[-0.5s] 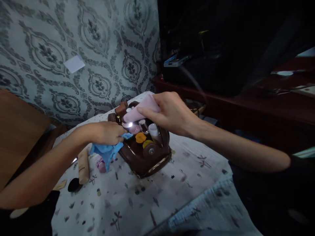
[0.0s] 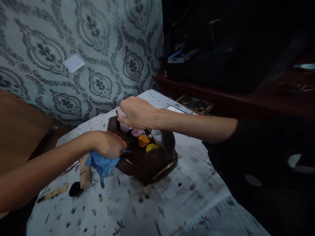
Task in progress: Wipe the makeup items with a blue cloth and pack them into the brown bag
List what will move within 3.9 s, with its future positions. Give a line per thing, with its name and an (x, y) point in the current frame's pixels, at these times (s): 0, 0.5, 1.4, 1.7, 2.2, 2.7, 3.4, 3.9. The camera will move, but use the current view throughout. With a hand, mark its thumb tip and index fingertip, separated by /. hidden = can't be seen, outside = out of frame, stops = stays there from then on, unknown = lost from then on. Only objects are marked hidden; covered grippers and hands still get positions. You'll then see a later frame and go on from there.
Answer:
blue cloth: hidden (103, 165) (105, 158) (109, 159) (112, 160) (111, 171) (110, 190) (104, 169)
right hand: (123, 119)/(125, 119) (124, 126)/(120, 122) (140, 177)/(147, 190) (174, 184)/(170, 195) (172, 181)/(170, 192) (171, 182)/(170, 194) (120, 196)/(113, 194) (112, 173)/(109, 160)

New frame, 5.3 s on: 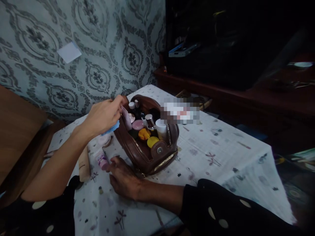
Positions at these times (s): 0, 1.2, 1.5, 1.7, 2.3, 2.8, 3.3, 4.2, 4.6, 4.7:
blue cloth: (113, 127) (108, 134) (92, 155) (94, 166) (100, 163) stops
white and pink printed tube: (101, 159) (101, 159) (101, 159) (101, 159) hidden hidden hidden (102, 164) (105, 165) (102, 163)
left hand: (116, 111)/(123, 106) (106, 118)/(114, 113) (87, 138)/(88, 132) (88, 151)/(91, 151) (103, 163)/(102, 156) (98, 159)/(99, 160) (97, 157)/(99, 158) (93, 159)/(97, 157) (93, 165)/(102, 159) (92, 165)/(102, 159)

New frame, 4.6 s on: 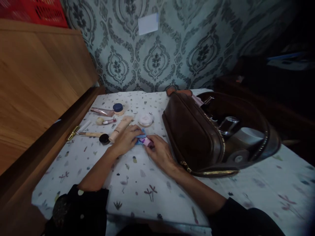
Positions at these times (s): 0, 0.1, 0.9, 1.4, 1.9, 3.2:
blue cloth: (140, 137) (138, 136) (140, 136) (150, 137) (138, 139) (135, 140)
white and pink printed tube: (146, 141) (144, 139) (148, 138) (149, 131) (145, 128) (145, 133)
left hand: (135, 136)/(144, 135) (132, 135)/(142, 135) (135, 131)/(143, 127) (142, 137)/(150, 130) (138, 123)/(138, 125) (143, 126)/(143, 128)
right hand: (146, 144)/(144, 139) (147, 144)/(144, 140) (150, 136)/(149, 140) (155, 133)/(154, 139) (153, 134)/(151, 137) (149, 136)/(146, 145)

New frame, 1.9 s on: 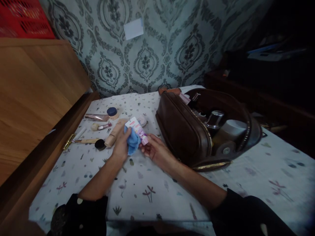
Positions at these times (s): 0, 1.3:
right hand: (145, 135)/(145, 138) (142, 137)/(140, 146)

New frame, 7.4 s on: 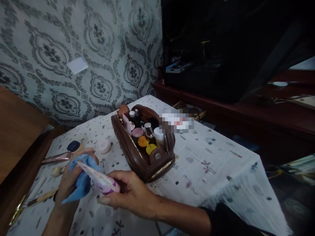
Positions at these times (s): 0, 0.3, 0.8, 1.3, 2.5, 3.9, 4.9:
blue cloth: (80, 180) (120, 158) (118, 164) (118, 171) (114, 205) (95, 200) (112, 146)
white and pink printed tube: (100, 179) (115, 196) (155, 184) (147, 108) (131, 180) (108, 198) (127, 206)
brown leather makeup bag: (144, 144) (144, 144) (144, 144) (144, 144) (144, 144) (144, 144) (147, 138)
left hand: (88, 159)/(92, 152) (123, 157)/(133, 143) (122, 159)/(131, 147) (121, 161)/(127, 149) (123, 187)/(125, 169) (93, 185)/(106, 179) (117, 120)/(125, 114)
right hand: (96, 207)/(103, 194) (124, 228)/(115, 196) (171, 186)/(161, 161) (154, 106)/(154, 101) (126, 186)/(127, 184) (97, 208)/(107, 194) (129, 231)/(122, 201)

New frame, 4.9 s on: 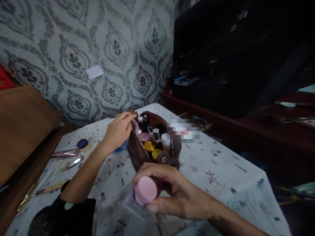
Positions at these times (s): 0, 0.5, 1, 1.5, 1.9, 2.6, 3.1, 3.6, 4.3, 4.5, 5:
blue cloth: (123, 146) (119, 148) (119, 149) (119, 149) (119, 148) (119, 148) (119, 147) (118, 149) (117, 152) (117, 151) (103, 151)
white and pink printed tube: (141, 195) (165, 101) (137, 113) (133, 116) (134, 120) (135, 120) (136, 120) (135, 124) stops
brown leather makeup bag: (154, 143) (153, 150) (153, 152) (152, 153) (153, 153) (153, 152) (153, 149) (150, 149) (152, 145) (151, 146) (154, 146)
left hand: (129, 123)/(136, 118) (124, 127)/(133, 122) (124, 128)/(133, 122) (124, 128)/(133, 122) (124, 127)/(133, 123) (126, 127)/(134, 121) (125, 127)/(134, 117) (121, 129)/(131, 124) (119, 132)/(127, 128) (120, 133)/(126, 128) (103, 136)/(107, 127)
right hand: (145, 212)/(136, 191) (168, 100)/(170, 96) (139, 112)/(136, 112) (134, 114)/(133, 115) (135, 118)/(131, 119) unknown

